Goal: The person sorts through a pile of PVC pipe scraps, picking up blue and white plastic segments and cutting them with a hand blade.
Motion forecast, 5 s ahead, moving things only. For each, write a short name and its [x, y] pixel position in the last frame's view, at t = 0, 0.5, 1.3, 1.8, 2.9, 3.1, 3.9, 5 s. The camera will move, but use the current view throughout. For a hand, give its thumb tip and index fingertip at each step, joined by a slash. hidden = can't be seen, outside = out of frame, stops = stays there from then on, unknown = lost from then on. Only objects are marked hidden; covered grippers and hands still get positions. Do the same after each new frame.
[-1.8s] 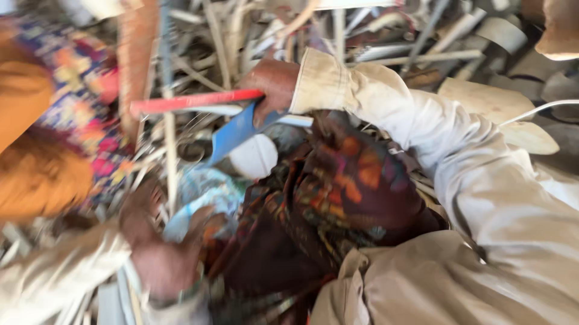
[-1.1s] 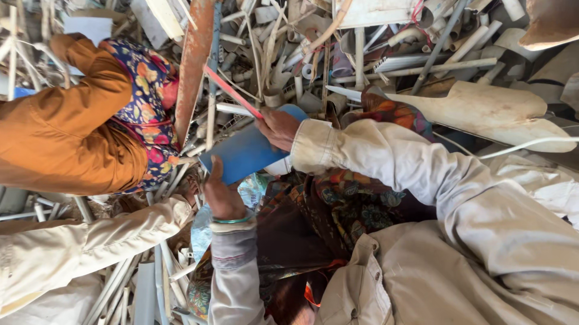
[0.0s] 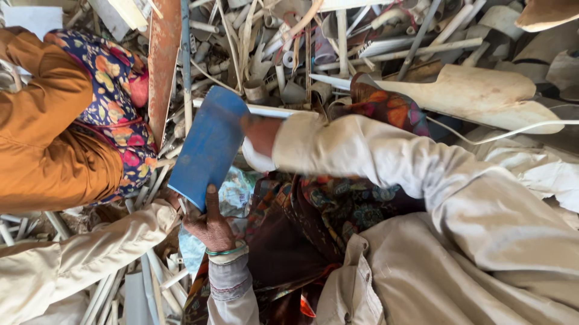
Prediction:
blue plastic pipe piece: [210, 146] [214, 134] [216, 153] [231, 150] [226, 140] [222, 140] [225, 135] [183, 156]
red hacksaw blade with blue handle: [226, 116] [245, 56] [258, 101] [260, 140] [232, 177] [243, 122] [259, 118] hidden
left hand: [208, 184]/[205, 180] [203, 179]/[201, 173] [193, 162]/[210, 164] [203, 155]/[217, 150] [190, 168]/[213, 164] [193, 173]/[219, 164] [217, 175]/[231, 165] [147, 191]/[178, 177]
right hand: [252, 154]/[252, 147] [253, 86]/[261, 82] [266, 114]/[270, 114] [281, 164]/[278, 152] [274, 191]/[262, 170] [278, 167]/[269, 146] [283, 143]/[275, 124] [235, 168]/[240, 158]

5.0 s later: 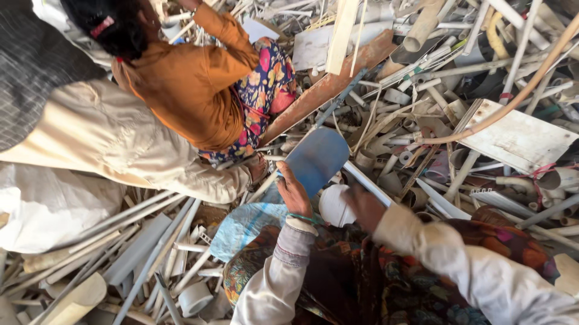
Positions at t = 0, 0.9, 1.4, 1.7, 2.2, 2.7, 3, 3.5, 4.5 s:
blue plastic pipe piece: [316, 162] [308, 153] [309, 151] [308, 152] [311, 155] [315, 148] [321, 148] [330, 150] [324, 178]
red hacksaw blade with blue handle: hidden [338, 150] [314, 181] [303, 181] [311, 173] [319, 166] [315, 173] [338, 149] [314, 193]
left hand: [280, 165]/[296, 173] [265, 170]/[277, 173] [268, 170]/[284, 177] [271, 175]/[266, 169] [286, 175]/[289, 177] [292, 166]/[303, 188] [289, 178]/[291, 172] [311, 180]/[310, 176] [284, 167]/[286, 170]
right hand: [342, 197]/[346, 194] [348, 198]/[349, 189] [346, 211]/[346, 201] [342, 214]/[343, 201] [347, 192]/[356, 187] [347, 202]/[347, 193] [344, 191]/[349, 183] [346, 183]/[352, 183] [336, 230]/[344, 222]

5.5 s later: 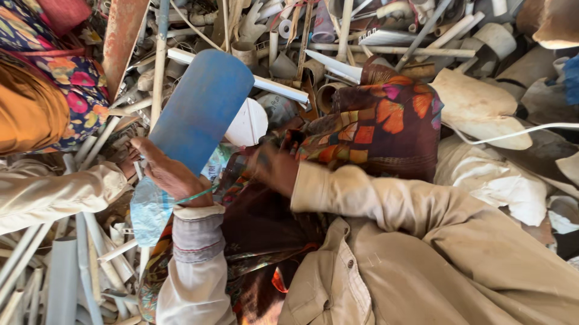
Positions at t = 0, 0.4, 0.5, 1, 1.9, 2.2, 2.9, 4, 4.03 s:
blue plastic pipe piece: [201, 110] [208, 107] [205, 102] [212, 113] [235, 98] [239, 102] [240, 101] [216, 91] [217, 89]
red hacksaw blade with blue handle: [213, 140] [247, 92] [221, 127] [248, 91] hidden hidden hidden [216, 139] [214, 136]
left hand: [138, 145]/[152, 137] [164, 131]/[191, 157] [169, 124]/[192, 156] [185, 142]/[189, 161] [212, 158]/[218, 152] [219, 159]/[220, 161] [216, 159]/[220, 151] [139, 148]/[148, 142] [140, 146]/[148, 144]
right hand: [257, 157]/[267, 146] [274, 161]/[270, 138] [263, 158]/[265, 143] [276, 154]/[269, 137] [279, 133]/[278, 122] [282, 125]/[289, 120] [284, 165]/[284, 144] [273, 151]/[272, 171] [270, 153]/[271, 173]

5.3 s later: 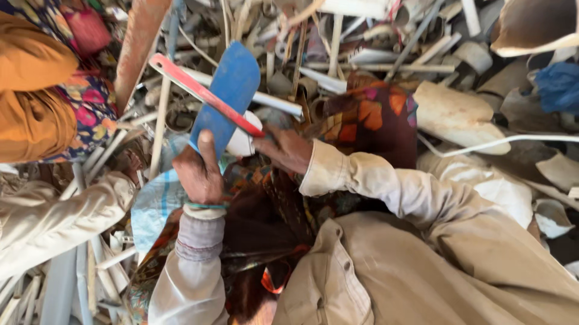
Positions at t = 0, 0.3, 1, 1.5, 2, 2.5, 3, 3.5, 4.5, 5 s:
blue plastic pipe piece: [226, 99] [220, 117] [232, 109] [230, 113] [213, 124] [209, 121] [201, 112] [203, 119] [228, 112] [213, 122]
red hacksaw blade with blue handle: [214, 100] [228, 124] [246, 85] [231, 108] [250, 103] [214, 148] [256, 87] [219, 139] [227, 143] [240, 116]
left hand: [206, 140]/[215, 146] [191, 134]/[201, 167] [217, 148]/[217, 153] [212, 146]/[216, 161] [161, 154]/[165, 147] [159, 162]/[160, 154] [162, 156]/[160, 146] [155, 147]/[185, 157] [187, 140]/[207, 159] [176, 141]/[196, 170]
right hand: [262, 135]/[262, 127] [260, 151]/[266, 138] [271, 134]/[278, 119] [271, 147]/[276, 134] [263, 155]/[273, 141] [263, 174]/[266, 157] [266, 148]/[271, 137] [266, 164]/[272, 148] [259, 164]/[267, 150] [264, 165]/[270, 149]

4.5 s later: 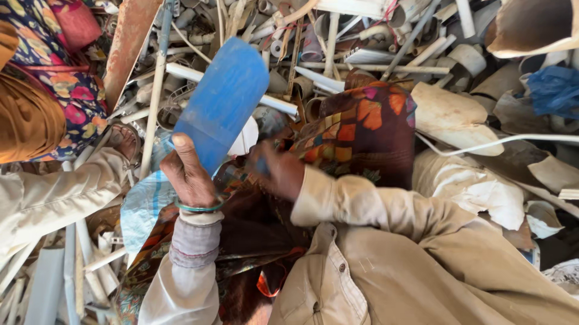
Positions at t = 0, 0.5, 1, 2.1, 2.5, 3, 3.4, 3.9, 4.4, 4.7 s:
blue plastic pipe piece: [222, 105] [206, 115] [221, 108] [220, 108] [234, 78] [240, 136] [222, 134] [198, 121] [198, 110] [190, 111]
red hacksaw blade with blue handle: [220, 137] [234, 109] [248, 82] [287, 57] [313, 20] [209, 66] [246, 43] [241, 72] [188, 141] [195, 133]
left hand: [178, 135]/[199, 154] [166, 135]/[187, 166] [189, 141]/[203, 161] [180, 141]/[194, 160] [180, 135]/[187, 140] [244, 148]/[211, 137] [209, 136]/[196, 152] [165, 149]/[185, 151] [159, 145]/[177, 144] [149, 143]/[174, 158]
right hand: [253, 160]/[262, 146] [258, 161]/[265, 144] [267, 144]/[270, 130] [279, 100]/[284, 95] [296, 50]/[287, 61] [241, 132]/[234, 96] [243, 100]/[250, 89] [269, 135]/[269, 122] [254, 145]/[256, 139] [251, 154]/[255, 143]

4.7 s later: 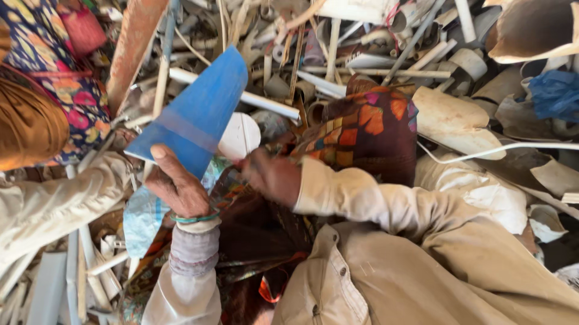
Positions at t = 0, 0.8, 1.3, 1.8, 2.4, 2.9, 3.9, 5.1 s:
blue plastic pipe piece: [194, 117] [191, 122] [194, 122] [193, 119] [205, 120] [215, 124] [204, 128] [194, 126]
red hacksaw blade with blue handle: [199, 138] [220, 111] [207, 149] [239, 87] hidden hidden hidden [193, 157]
left hand: [154, 150]/[179, 163] [126, 172]/[141, 161] [129, 171]/[129, 155] [129, 164]/[135, 159] [163, 148]/[193, 173] [187, 146]/[204, 162] [154, 148]/[180, 166] [134, 161]/[120, 156]
right hand: [255, 158]/[258, 148] [265, 156]/[258, 138] [262, 157]/[266, 143] [268, 146]/[272, 131] [267, 146]/[272, 141] [262, 157]/[265, 148] [265, 142]/[275, 138] [251, 177]/[260, 157]

